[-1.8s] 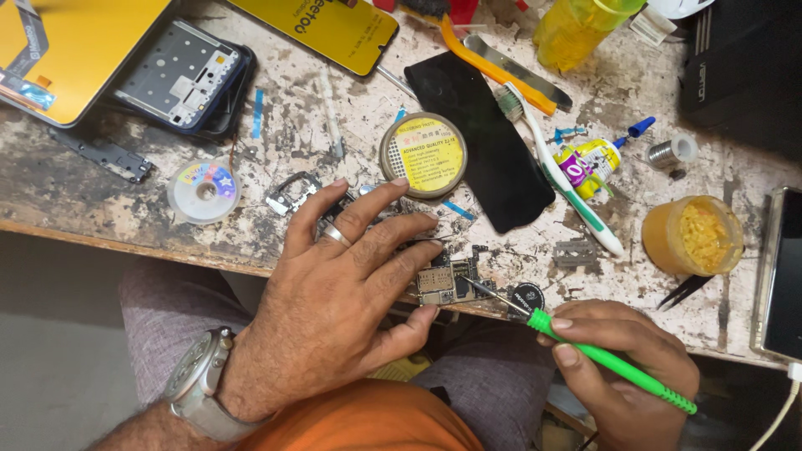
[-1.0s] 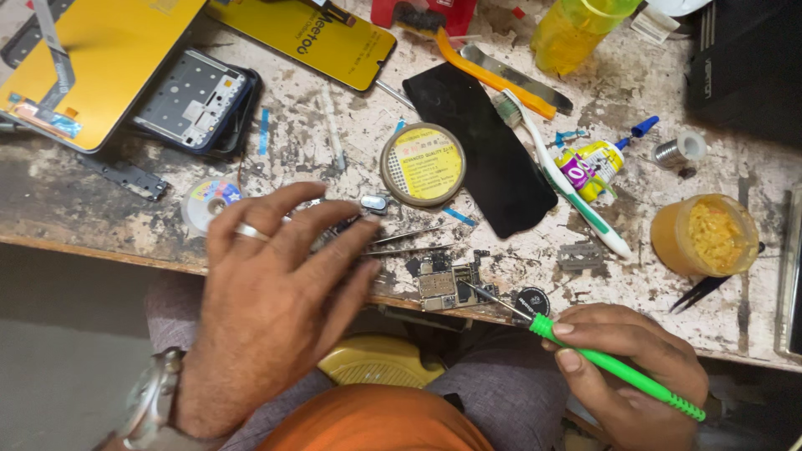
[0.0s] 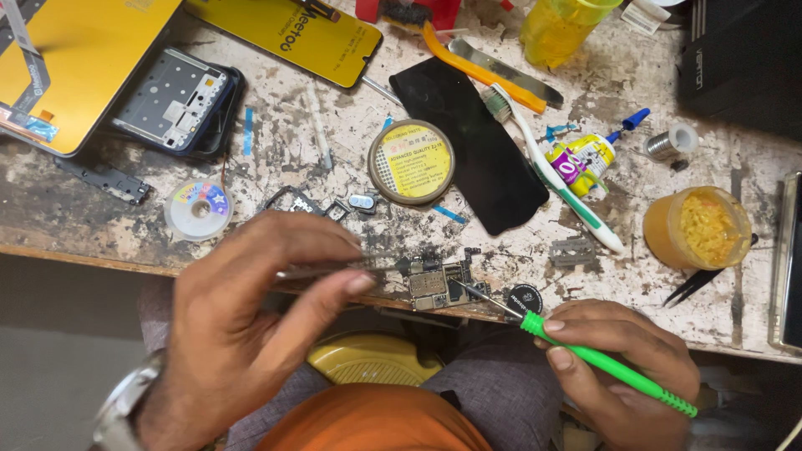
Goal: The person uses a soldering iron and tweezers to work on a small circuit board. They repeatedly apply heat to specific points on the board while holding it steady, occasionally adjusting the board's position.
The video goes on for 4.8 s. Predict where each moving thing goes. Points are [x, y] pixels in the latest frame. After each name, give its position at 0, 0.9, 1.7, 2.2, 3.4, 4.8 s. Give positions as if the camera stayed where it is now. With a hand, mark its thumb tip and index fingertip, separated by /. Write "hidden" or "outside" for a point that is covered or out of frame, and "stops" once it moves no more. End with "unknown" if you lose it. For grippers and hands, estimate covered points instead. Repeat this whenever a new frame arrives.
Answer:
silver metal tweezers: [347, 266] [311, 248] [402, 274] [402, 276] [396, 261] [393, 261]
left hand: [365, 278]/[356, 255] [329, 261]/[323, 240] [413, 289]/[404, 268] [409, 295]/[404, 271] [405, 276]/[393, 254] [405, 275]/[394, 257]

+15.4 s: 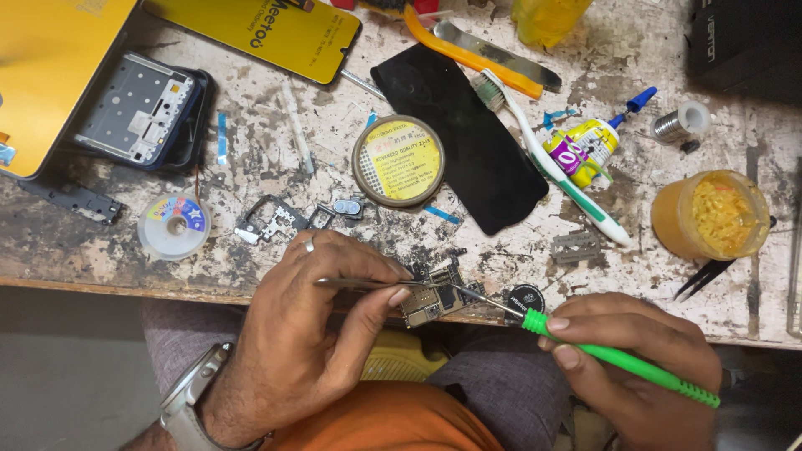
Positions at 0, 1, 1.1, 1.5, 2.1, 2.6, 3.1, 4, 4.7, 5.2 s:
green-handled soldering iron: [585, 345] [587, 337] [588, 338] [592, 332] [593, 331] [593, 328] [588, 326] [585, 334] stops
silver metal tweezers: [378, 284] [380, 299] [379, 310] [381, 321] [381, 323] [377, 328] [378, 329] [384, 298] stops
left hand: [397, 295]/[380, 273] [397, 305]/[382, 292] [397, 305]/[385, 297] [393, 315]/[388, 308] [392, 317]/[387, 311] [399, 323]/[388, 315] [395, 324]/[391, 318] [399, 301]/[388, 289] [395, 298]/[382, 288] [397, 297]/[381, 286]

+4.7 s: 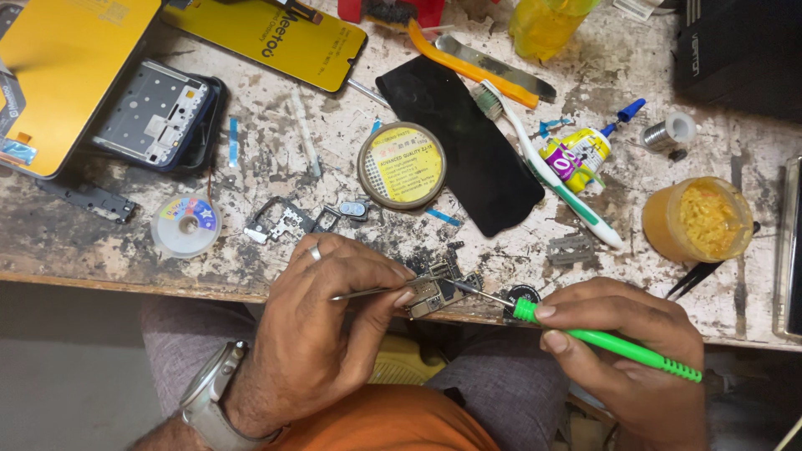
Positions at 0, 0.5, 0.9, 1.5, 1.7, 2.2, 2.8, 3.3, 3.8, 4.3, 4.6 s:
small phone circuit board: [435, 286] [436, 286] [434, 285] [434, 286] [434, 286] [435, 287] [436, 286] [431, 296] [416, 301] stops
right hand: [545, 333]/[550, 314] [546, 335]/[553, 316] [546, 335]/[549, 315] [552, 330]/[553, 312] [553, 330]/[554, 312] [553, 330]/[555, 312] [556, 329]/[557, 311] [559, 332]/[558, 314] [563, 332]/[560, 314] [558, 333]/[555, 312] [556, 331]/[553, 311]

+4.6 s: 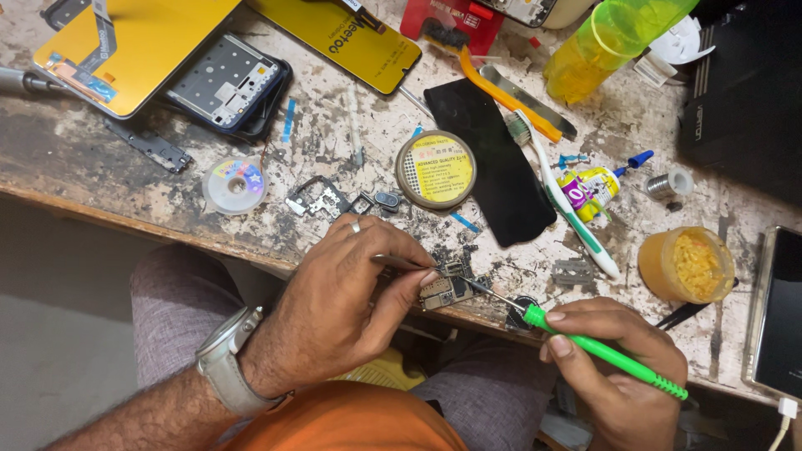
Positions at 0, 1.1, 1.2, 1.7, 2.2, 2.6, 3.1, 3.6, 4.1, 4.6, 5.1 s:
green-handled soldering iron: [575, 338] [547, 329] [537, 323] [548, 327] [519, 326] [556, 345] [580, 357] [594, 357] [586, 338] [592, 323] [607, 308]
silver metal tweezers: [411, 266] [399, 274] [403, 278] [420, 272] [419, 289] [421, 291] [430, 289] [434, 285] [419, 277] [409, 304] [403, 318]
small phone circuit board: [445, 278] [429, 291] [435, 294] [453, 292] [465, 309] [464, 312] [479, 316] [481, 303] [459, 277] [456, 279] [452, 282]
left hand: [425, 281]/[414, 262] [408, 289]/[398, 271] [410, 293]/[403, 276] [421, 290]/[413, 276] [437, 297]/[424, 285] [438, 298]/[428, 287] [443, 301]/[436, 289] [446, 295]/[443, 282] [430, 283]/[424, 265] [425, 307]/[422, 287] [413, 319]/[420, 298]
right hand: [556, 341]/[557, 320] [537, 334]/[541, 319] [535, 327]/[536, 311] [555, 338]/[552, 317] [547, 349]/[535, 333] [546, 347]/[545, 329] [551, 353]/[553, 339] [562, 354]/[566, 336] [563, 341]/[563, 318] [570, 329]/[574, 306] [592, 318]/[586, 296]

